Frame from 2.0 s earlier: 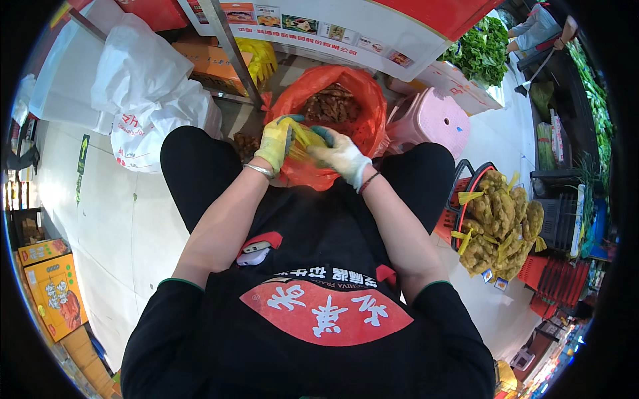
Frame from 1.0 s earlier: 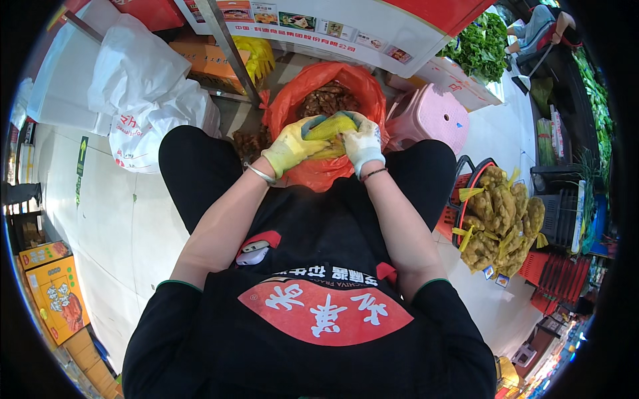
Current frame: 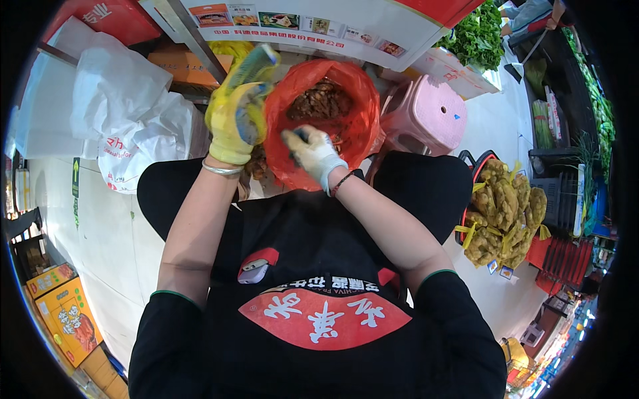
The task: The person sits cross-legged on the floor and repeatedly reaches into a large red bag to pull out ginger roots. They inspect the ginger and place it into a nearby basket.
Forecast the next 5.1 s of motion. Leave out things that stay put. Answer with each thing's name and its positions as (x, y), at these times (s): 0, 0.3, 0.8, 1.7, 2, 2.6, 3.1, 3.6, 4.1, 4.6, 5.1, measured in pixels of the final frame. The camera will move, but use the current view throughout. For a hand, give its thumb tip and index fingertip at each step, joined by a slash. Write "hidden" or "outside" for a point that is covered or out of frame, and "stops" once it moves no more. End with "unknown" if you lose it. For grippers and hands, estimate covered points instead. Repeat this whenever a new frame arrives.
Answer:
yellow mesh bag: (243, 95) (274, 114) (243, 112) (230, 114) (231, 133) (226, 149) (227, 152) (233, 137) (262, 108) (261, 116) (255, 116)
bunch of ginger roots: (321, 101) (321, 101) (321, 101) (321, 101) (321, 101) (337, 105) (335, 105) (325, 116) (323, 76) (294, 85) (299, 82)
left hand: (253, 83)/(261, 56) (272, 109)/(294, 88) (261, 81)/(261, 72) (233, 73)/(247, 79) (250, 111)/(250, 105) (251, 136)/(242, 124) (254, 144)/(243, 127) (261, 129)/(255, 102) (276, 60)/(297, 55) (282, 75)/(299, 62) (264, 66)/(283, 58)
right hand: (282, 136)/(286, 141) (290, 126)/(290, 121) (265, 158)/(264, 161) (308, 123)/(311, 129) (319, 118)/(328, 91) (316, 104)/(319, 95) (324, 120)/(321, 99) (320, 132)/(331, 111) (351, 86)/(327, 67) (302, 83)/(313, 68) (326, 66)/(317, 59)

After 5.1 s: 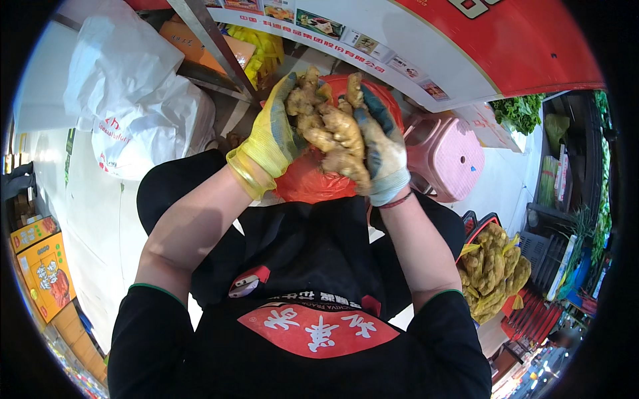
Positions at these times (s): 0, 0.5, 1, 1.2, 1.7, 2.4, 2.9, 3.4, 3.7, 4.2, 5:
yellow mesh bag: (268, 140) (265, 136) (258, 134) (269, 147) (270, 152) (260, 166) (255, 150) (245, 154) (250, 145) (243, 151) (251, 152)
bunch of ginger roots: (329, 125) (331, 130) (326, 136) (333, 131) (321, 132) (297, 132) (290, 114) (280, 115) (284, 109) (281, 113) (289, 114)
left hand: (290, 81)/(314, 76) (292, 77)/(321, 77) (282, 85)/(304, 80) (302, 105)/(319, 102) (309, 109)/(333, 98) (296, 122)/(314, 112) (303, 126)/(296, 103) (250, 98)/(281, 93) (260, 104)/(282, 96) (255, 99)/(285, 93) (284, 111)/(288, 99)
right hand: (364, 110)/(354, 93) (357, 124)/(337, 122) (357, 115)/(323, 129) (364, 105)/(354, 91) (331, 125)/(352, 98) (302, 129)/(332, 98) (335, 144)/(346, 142) (330, 120)/(343, 106) (349, 79)/(335, 65) (346, 98)/(339, 91) (348, 148)/(358, 153)

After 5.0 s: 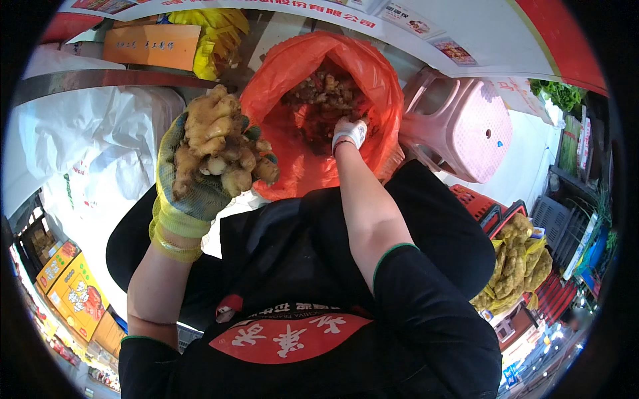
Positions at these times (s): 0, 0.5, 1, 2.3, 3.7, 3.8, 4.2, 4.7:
yellow mesh bag: (186, 207) (185, 205) (177, 205) (235, 242) (222, 255) (224, 271) (241, 278) (247, 240)
bunch of ginger roots: (220, 142) (219, 140) (217, 128) (283, 224) (275, 221) (284, 257) (302, 307) (289, 273)
left hand: (214, 136)/(225, 106) (210, 127)/(226, 102) (216, 130)/(236, 95) (254, 188)/(296, 165) (232, 194)/(295, 195) (238, 227)/(303, 217) (271, 289)/(311, 270) (241, 226)/(312, 237)
right hand: (347, 118)/(361, 120) (344, 131)/(354, 130) (343, 97)/(331, 94) (289, 236)/(319, 214) (329, 206)/(315, 161) (398, 169)/(376, 141) (333, 236)/(296, 218) (350, 192)/(309, 183)

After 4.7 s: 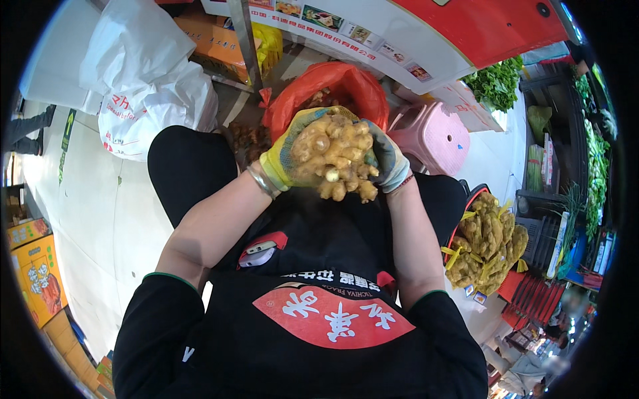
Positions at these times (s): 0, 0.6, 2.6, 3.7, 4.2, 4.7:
yellow mesh bag: (298, 150) (325, 141) (325, 150) (335, 150) (346, 156) (350, 134)
bunch of ginger roots: (335, 155) (327, 146) (322, 160) hidden (330, 179) (340, 143)
left hand: (318, 110)/(357, 119) (328, 106)/(361, 139) (313, 127)/(307, 114) (339, 142)/(349, 141) (337, 152)/(354, 133) (341, 176)/(327, 169)
right hand: (366, 125)/(341, 123) (360, 127)/(356, 123) (361, 134)/(354, 128) (329, 154)/(335, 125) (342, 151)/(329, 147) (368, 103)/(356, 105)

